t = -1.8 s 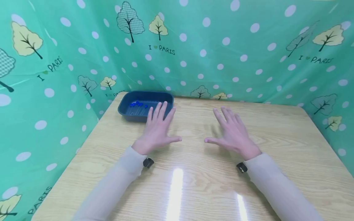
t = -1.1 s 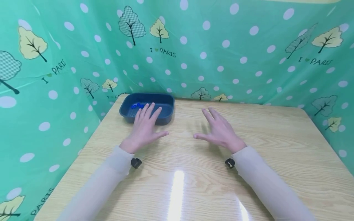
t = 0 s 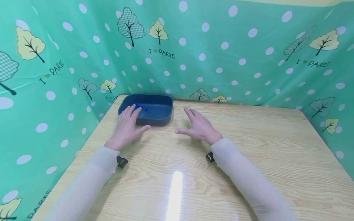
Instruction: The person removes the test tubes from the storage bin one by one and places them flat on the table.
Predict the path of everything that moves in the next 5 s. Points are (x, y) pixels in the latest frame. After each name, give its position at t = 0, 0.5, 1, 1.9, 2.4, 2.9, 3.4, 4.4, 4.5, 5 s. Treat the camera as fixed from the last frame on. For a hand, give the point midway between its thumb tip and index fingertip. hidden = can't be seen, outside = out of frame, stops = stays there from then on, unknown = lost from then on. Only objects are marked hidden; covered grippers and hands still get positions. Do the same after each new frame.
left hand: (142, 117) (134, 111) (125, 110) (119, 110) (120, 110) (122, 110) (122, 110) (123, 111) stops
right hand: (179, 118) (173, 116) (170, 113) (164, 110) (162, 110) (163, 110) (163, 110) (165, 111) stops

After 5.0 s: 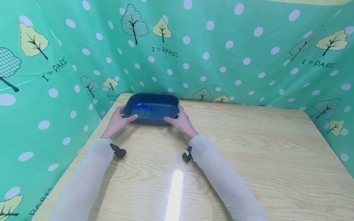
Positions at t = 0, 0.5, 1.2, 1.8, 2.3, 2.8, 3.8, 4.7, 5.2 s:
dark blue plastic storage bin: (151, 109) (152, 109) (154, 110) (156, 110) (156, 110) (158, 111) (160, 111) (162, 111) (163, 112)
right hand: (169, 110) (171, 111) (172, 112) (174, 112) (175, 112) (176, 113) (179, 113) (181, 114) (183, 114)

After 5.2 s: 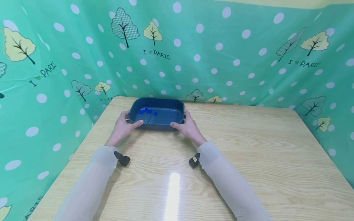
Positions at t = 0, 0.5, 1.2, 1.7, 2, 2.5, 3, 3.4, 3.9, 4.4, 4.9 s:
dark blue plastic storage bin: (157, 114) (157, 114) (159, 115) (161, 115) (162, 115) (163, 115) (165, 115) (166, 116) (169, 116) (171, 116) (172, 116)
left hand: (132, 116) (133, 116) (135, 116) (137, 117) (138, 117) (140, 117) (142, 117) (143, 118) (146, 118) (148, 118) (149, 118)
right hand: (176, 116) (177, 116) (179, 116) (181, 117) (181, 117) (183, 117) (185, 117) (186, 118) (189, 118) (191, 118) (192, 119)

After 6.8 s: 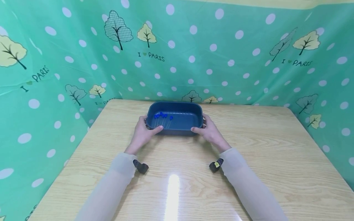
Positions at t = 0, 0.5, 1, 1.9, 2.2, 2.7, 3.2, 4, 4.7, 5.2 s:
dark blue plastic storage bin: (175, 118) (177, 119) (178, 119) (182, 119) (183, 119) (185, 120) (186, 120) (189, 120) stops
left hand: (152, 121) (154, 121) (155, 122) (160, 123) unknown
right hand: (195, 121) (197, 121) (199, 122) (203, 122) (204, 123) (206, 123) (208, 123) (211, 123) unknown

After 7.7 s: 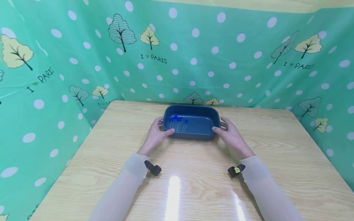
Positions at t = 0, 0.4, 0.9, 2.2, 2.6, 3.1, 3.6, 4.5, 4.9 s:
right hand: (217, 121) (218, 120) (217, 119) (204, 120) (201, 119) (196, 118) (192, 115) (185, 115) (184, 117)

